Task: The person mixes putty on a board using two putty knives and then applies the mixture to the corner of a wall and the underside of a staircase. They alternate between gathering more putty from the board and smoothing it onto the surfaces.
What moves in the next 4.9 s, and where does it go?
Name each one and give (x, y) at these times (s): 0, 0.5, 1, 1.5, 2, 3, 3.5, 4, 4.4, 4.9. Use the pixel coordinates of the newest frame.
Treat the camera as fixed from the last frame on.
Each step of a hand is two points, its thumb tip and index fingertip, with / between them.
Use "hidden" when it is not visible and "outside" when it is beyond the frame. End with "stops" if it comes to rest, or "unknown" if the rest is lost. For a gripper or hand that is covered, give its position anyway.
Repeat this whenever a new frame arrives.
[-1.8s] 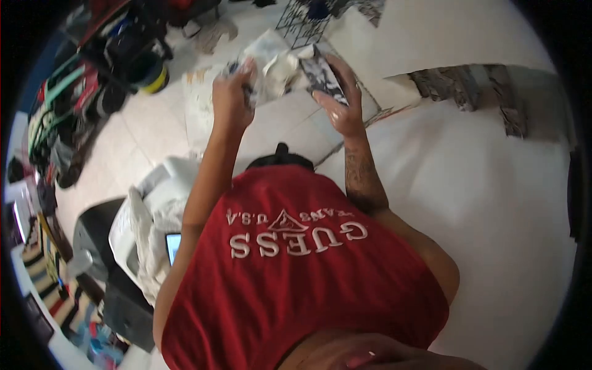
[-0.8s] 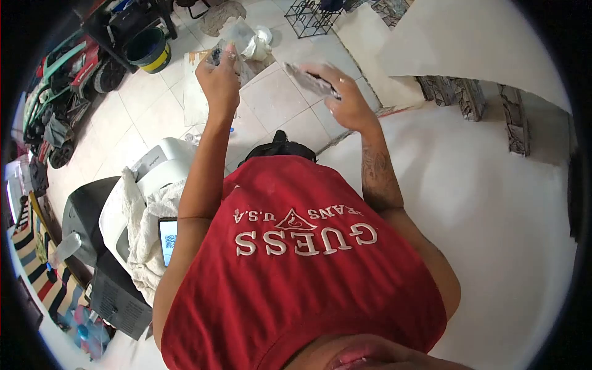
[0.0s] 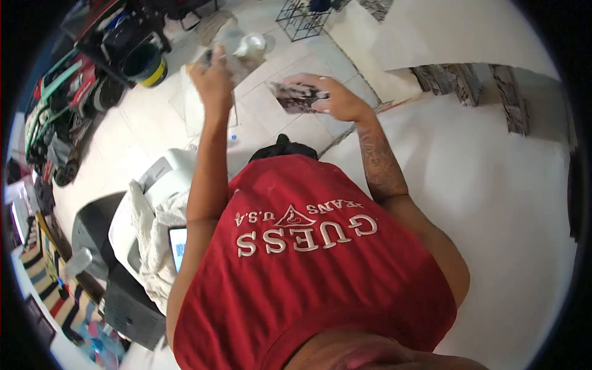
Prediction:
wide silver putty knife: (235, 54) (267, 88) (286, 92) (289, 93) (295, 94) (288, 96) (292, 97) (297, 71) (266, 66) (289, 70)
dark putty-smeared putty knife: (298, 97) hidden hidden hidden hidden hidden hidden (406, 85) (307, 87) (551, 238)
left hand: (218, 50)/(227, 57) (255, 74)/(256, 82) (278, 79)/(280, 82) (278, 80)/(278, 84) (284, 83)/(286, 87) (275, 84)/(276, 89) (281, 85)/(284, 90) (274, 67)/(279, 76) (247, 61)/(252, 58) (272, 70)/(276, 65)

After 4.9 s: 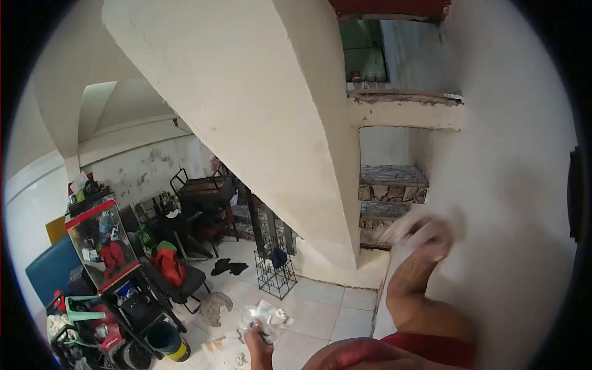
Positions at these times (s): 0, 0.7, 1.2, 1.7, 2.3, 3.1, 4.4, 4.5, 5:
wide silver putty knife: (266, 320) (286, 326) (294, 327) (285, 323) (271, 321) (264, 322) (319, 318) (318, 318) (320, 325)
dark putty-smeared putty knife: (412, 229) (332, 83) (333, 158) (390, 244) (302, 327) (305, 333) outside outside (483, 83)
left hand: (257, 324)/(258, 320) (271, 329)/(273, 322) (280, 329)/(281, 325) (272, 326)/(275, 329) (258, 319)/(261, 321) (257, 322)/(264, 325) (307, 317)/(314, 323) (307, 316)/(313, 321) (309, 323)/(310, 324)
right hand: (410, 256)/(398, 242) (341, 87)/(315, 53) (325, 163)/(316, 144) (340, 254)/(341, 228) (313, 327)/(293, 324) (320, 326)/(299, 329) unknown

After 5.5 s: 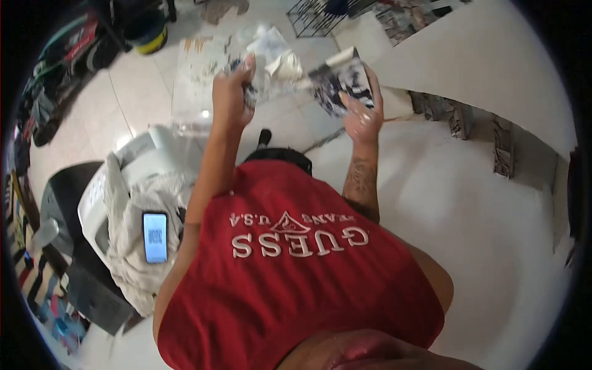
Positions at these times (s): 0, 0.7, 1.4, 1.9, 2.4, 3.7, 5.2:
wide silver putty knife: (270, 67) (247, 79) (235, 85) (254, 68) (233, 75) (244, 74) (297, 98)
dark putty-smeared putty knife: (340, 85) (287, 64) (268, 109) (284, 69) (269, 84) (279, 78) (369, 109)
left hand: (232, 62)/(239, 58) (236, 64)/(234, 77) (231, 76)/(229, 81) (240, 66)/(247, 62) (225, 71)/(231, 80) (239, 66)/(240, 65) (278, 84)/(280, 86)
right hand: (329, 91)/(340, 61) (298, 77)/(275, 57) (278, 104)/(258, 103) (289, 79)/(273, 58) (283, 97)/(263, 73) (294, 92)/(273, 67) (370, 124)/(378, 94)

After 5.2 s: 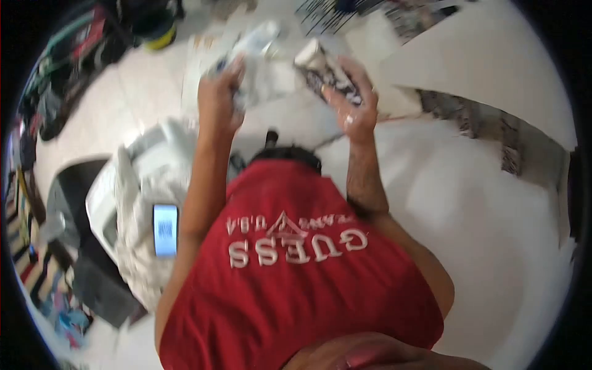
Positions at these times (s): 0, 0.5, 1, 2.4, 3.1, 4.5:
wide silver putty knife: (259, 72) (256, 73) (258, 52) (329, 94) (345, 110) (328, 103)
dark putty-smeared putty knife: (327, 76) (323, 82) (302, 115) hidden hidden hidden
left hand: (241, 61)/(243, 63) (242, 63)/(241, 60) (247, 47)/(249, 51) (328, 83)/(323, 79) (344, 96)/(341, 98) (329, 90)/(328, 90)
right hand: (331, 90)/(335, 61) (335, 94)/(315, 72) (322, 120)/(298, 99) unknown

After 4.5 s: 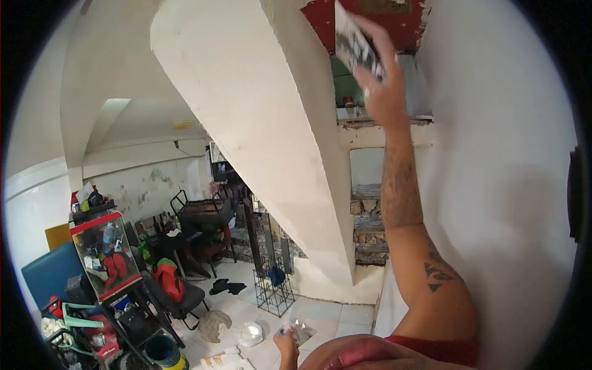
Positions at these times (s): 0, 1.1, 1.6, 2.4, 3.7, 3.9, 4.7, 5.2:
wide silver putty knife: (298, 332) (316, 324) (313, 327) (270, 310) (245, 337) (253, 343) (307, 339) (307, 339)
dark putty-smeared putty knife: (356, 46) (295, 5) (294, 40) (303, 290) (294, 328) (334, 285) outside outside
left hand: (291, 327)/(291, 327) (310, 322)/(309, 322) (305, 324)/(304, 324) (262, 311)/(262, 312) (234, 331)/(237, 334) (249, 344)/(248, 344) (299, 333)/(299, 336) (300, 334)/(300, 338)
right hand: (359, 62)/(347, 23) (304, 6)/outside (309, 53)/(284, 16) (307, 298)/(295, 277) (304, 324)/(287, 313) (342, 281)/(335, 263) outside outside

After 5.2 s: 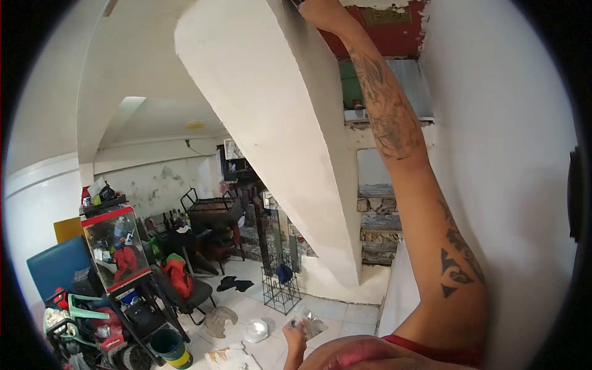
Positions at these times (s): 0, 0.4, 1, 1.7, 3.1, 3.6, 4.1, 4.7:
wide silver putty knife: (309, 325) (313, 323) (301, 322) (257, 310) (263, 312) (301, 313) (315, 311) (318, 312)
dark putty-smeared putty knife: (295, 3) (298, 24) (369, 148) (288, 320) (309, 277) (379, 59) outside (306, 8)
left hand: (303, 320)/(303, 324) (308, 319)/(308, 322) (293, 319)/(293, 320) (247, 310)/(247, 310) (258, 309)/(256, 310) (296, 311)/(295, 312) (309, 310)/(308, 311) (311, 311)/(310, 311)
right hand: outside (312, 33)/(296, 5) (352, 157)/(348, 118) (298, 318)/(279, 314) (317, 284)/(301, 269) (383, 74)/(373, 47) outside (317, 14)/outside

